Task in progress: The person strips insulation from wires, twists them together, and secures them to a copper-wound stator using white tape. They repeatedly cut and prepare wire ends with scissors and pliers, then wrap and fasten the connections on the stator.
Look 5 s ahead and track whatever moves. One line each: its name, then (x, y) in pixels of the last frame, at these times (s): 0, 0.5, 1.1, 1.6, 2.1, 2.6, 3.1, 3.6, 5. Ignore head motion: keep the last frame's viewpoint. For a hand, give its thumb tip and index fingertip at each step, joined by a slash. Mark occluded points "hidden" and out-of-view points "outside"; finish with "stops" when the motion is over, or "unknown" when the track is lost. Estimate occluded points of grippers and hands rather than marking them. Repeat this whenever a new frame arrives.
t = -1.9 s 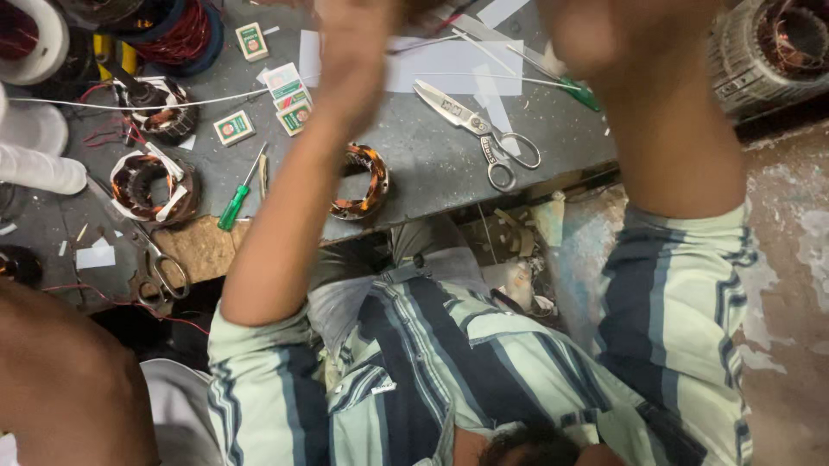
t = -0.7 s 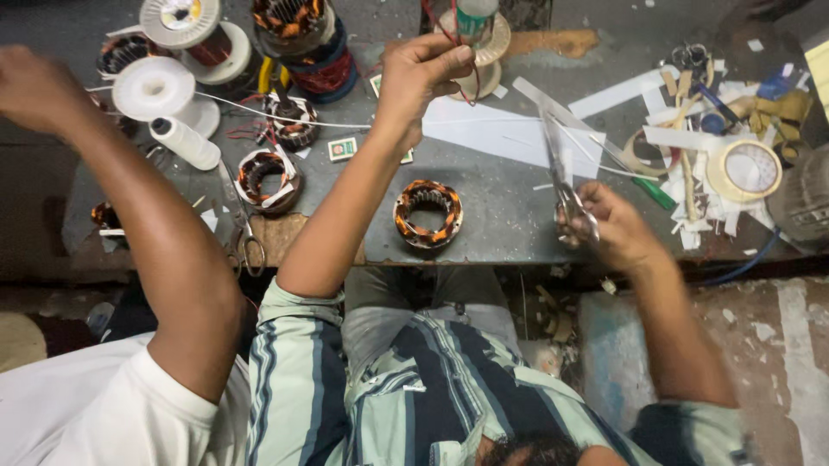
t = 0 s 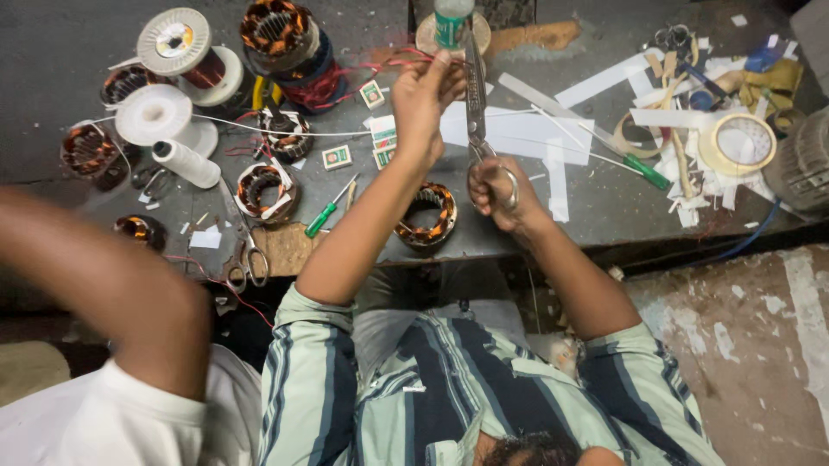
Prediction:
large steel scissors: (477, 127) (553, 140) (597, 157) (605, 205) (616, 200) (558, 258) (549, 252) (545, 256) (557, 252)
red lead wire: (392, 61) (511, 110) (549, 136) (516, 124) (564, 163) stops
short white sleeve pieces: (560, 127) (560, 127) (560, 127) (560, 127) (560, 127) (636, 85) (558, 179) (540, 181) (487, 142)
left hand: (444, 52)/(452, 59) (511, 144)/(517, 145) (487, 177)/(488, 175) (450, 146)/(453, 144) (503, 146)/(500, 143) (571, 112)/(570, 105) (531, 201)/(543, 189) (521, 202)/(534, 191) (509, 164)/(512, 157)
right hand: (482, 162)/(483, 181) (503, 164)/(513, 162) (556, 188)/(549, 191) (567, 246)/(569, 238) (587, 241)/(608, 243) (535, 310)/(541, 303) (531, 300)/(537, 298) (535, 300)/(539, 306) (549, 274)/(553, 273)

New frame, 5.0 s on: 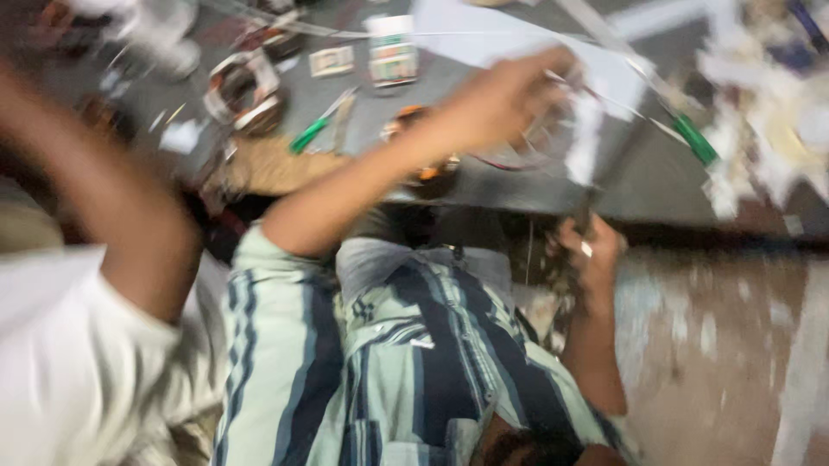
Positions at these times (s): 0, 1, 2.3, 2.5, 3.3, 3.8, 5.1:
large steel scissors: (583, 217) (573, 125) (422, 246) (418, 247) (441, 259) (424, 244) (423, 245)
short white sleeve pieces: (570, 84) (322, 167) (318, 263) (311, 270) (250, 252) (311, 260) (314, 254)
long white sleeve tube: (661, 127) (485, 128) (355, 163) (355, 166) (323, 171) (372, 146) (416, 139)
left hand: (567, 103)/(572, 93) (326, 169)/(330, 157) (340, 265)/(347, 254) (336, 274)/(340, 263) (287, 256)/(282, 246) (339, 264)/(342, 254) (341, 254)/(347, 246)
right hand: (564, 234)/(567, 233) (577, 159)/(581, 151) (426, 282)/(427, 273) (429, 285)/(428, 277) (455, 288)/(453, 279) (434, 282)/(434, 275) (431, 284)/(434, 272)

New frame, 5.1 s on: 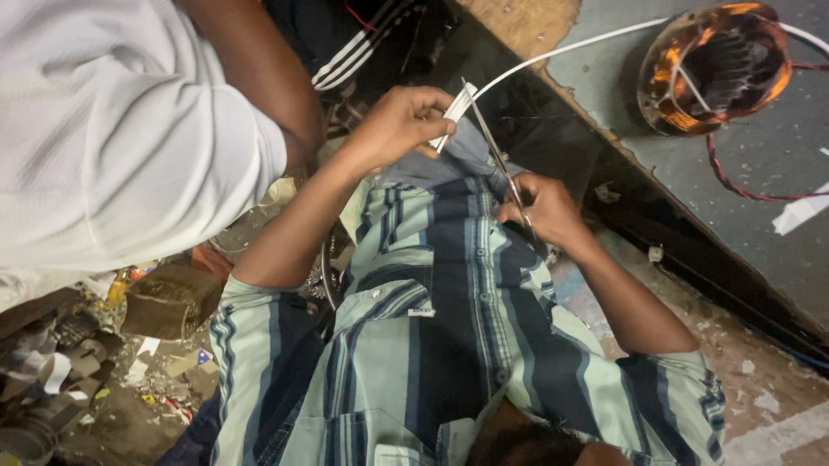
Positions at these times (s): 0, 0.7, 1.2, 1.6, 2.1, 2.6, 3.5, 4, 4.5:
large steel scissors: (497, 155) (490, 158) (826, 207) outside stops
red lead wire: (745, 193) (745, 193) (745, 193) (745, 193) outside outside hidden hidden outside
short white sleeve pieces: (452, 116) (427, 115) outside outside outside hidden hidden hidden hidden
long white sleeve tube: (609, 35) (591, 35) (768, 92) stops
left hand: (452, 125)/(460, 117) (417, 130)/(443, 93) outside outside outside unknown
right hand: (501, 216)/(510, 205) (504, 223)/(512, 217) (737, 256)/(759, 250) (738, 215)/(762, 210) outside outside outside outside outside

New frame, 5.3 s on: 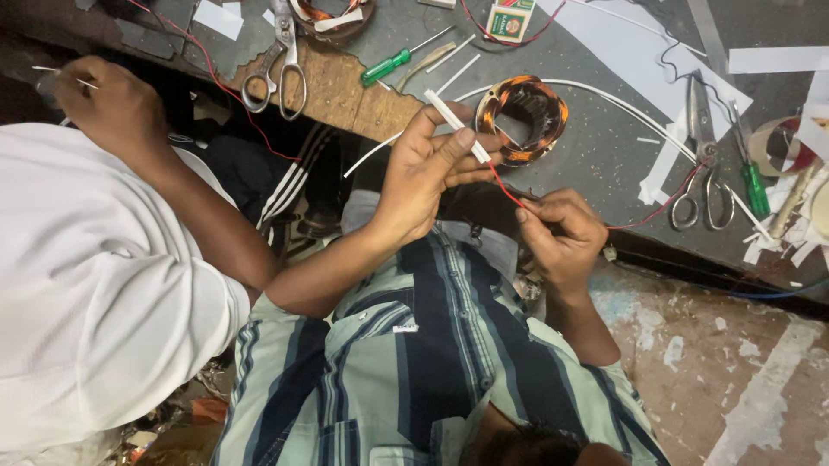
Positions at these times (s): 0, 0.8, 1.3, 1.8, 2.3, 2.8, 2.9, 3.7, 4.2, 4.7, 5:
large steel scissors: (706, 153) (706, 153) (706, 153) (706, 153) (706, 153) (697, 190) (699, 194) (538, 251) (638, 195) (635, 175) (635, 175)
red lead wire: (512, 194) (455, 202) (484, 200) (485, 208) (434, 231) (495, 229) (499, 228) (513, 241) (523, 255) (507, 258) (494, 219)
short white sleeve pieces: (457, 126) (381, 139) (424, 159) (426, 164) hidden hidden hidden hidden hidden (530, 300) hidden
left hand: (461, 136)/(465, 118) (433, 163)/(436, 155) (426, 162)/(437, 148) (437, 174)/(442, 167) (451, 232)/(462, 224) (483, 225)/(490, 215) (488, 226)/(493, 218) (498, 236)/(510, 225) (509, 248)/(516, 238) (475, 221)/(479, 200) (473, 199)/(476, 189)
right hand: (522, 211)/(530, 209) (511, 259)/(508, 243) (506, 222)/(510, 218) (499, 225)/(504, 221) (593, 219)/(582, 212) (686, 214)/(711, 210) (681, 232)/(698, 221) (519, 289)/(558, 276) (620, 242)/(638, 232) (518, 251)/(517, 245) (507, 213)/(512, 202)

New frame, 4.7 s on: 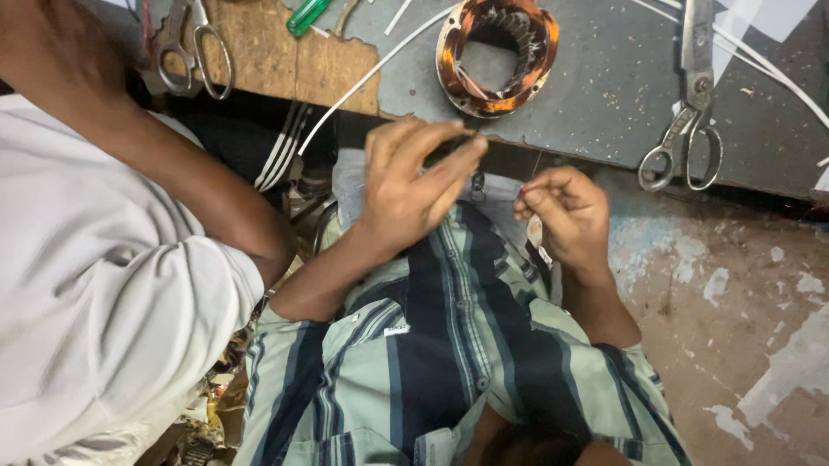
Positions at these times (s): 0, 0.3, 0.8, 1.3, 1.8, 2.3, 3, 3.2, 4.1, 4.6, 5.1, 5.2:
red lead wire: (526, 192) (507, 147) (484, 129) (479, 130) (481, 131) (477, 129) (478, 134) (481, 133) (478, 136) stops
left hand: (469, 175)/(471, 150) (469, 142)/(472, 128) (468, 135)/(471, 128) (454, 139)/(452, 125) (464, 132)/(462, 121) (463, 135)/(462, 127) (464, 139)/(460, 128) (473, 136)/(475, 127) (463, 146)/(460, 132) (464, 148)/(458, 133) (465, 142)/(466, 140) (464, 139)/(473, 142)
right hand: (531, 196)/(530, 189) (515, 155)/(519, 142) (494, 137)/(491, 119) (485, 131)/(490, 118) (490, 129)/(492, 120) (489, 132)/(491, 121) (487, 132)/(486, 120) (488, 130)/(489, 118) (483, 136)/(488, 126) stops

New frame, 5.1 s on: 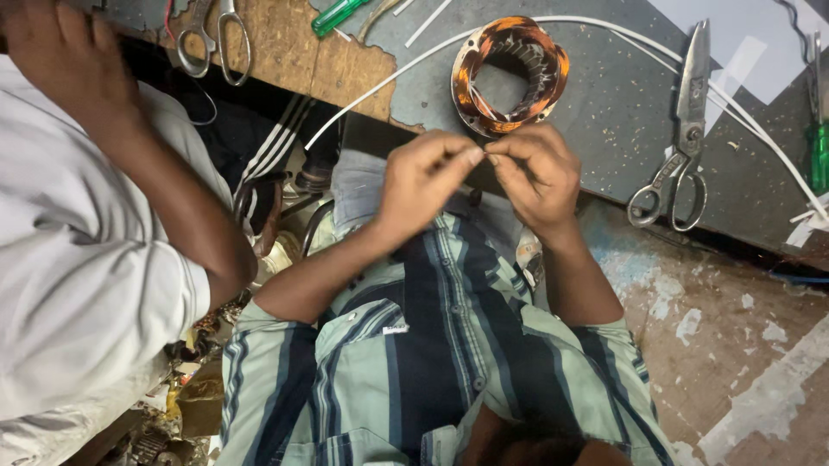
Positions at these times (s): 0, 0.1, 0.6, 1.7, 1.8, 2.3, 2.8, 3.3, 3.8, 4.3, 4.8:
red lead wire: (487, 154) (485, 152) (484, 153) (485, 153) (487, 153) (488, 152) (487, 152) (489, 151) (509, 166) (515, 194) (519, 200)
left hand: (477, 155)/(477, 152) (475, 151)/(483, 155) (468, 155)/(473, 150) (472, 161)/(469, 145) (473, 164)/(471, 150) (468, 167)/(470, 149) (473, 166)/(477, 146) (478, 152)/(475, 144) (477, 149)/(475, 151) (509, 159)/(521, 170) (518, 176)/(528, 173)
right hand: (493, 154)/(497, 144) (492, 154)/(496, 144) (491, 153)/(495, 144) (493, 153)/(496, 144) (492, 153)/(497, 144) (493, 152)/(498, 143) (494, 151)/(498, 143) (492, 152)/(499, 148) (500, 173)/(513, 161) (508, 234)/(522, 197) (522, 239)/(523, 223)

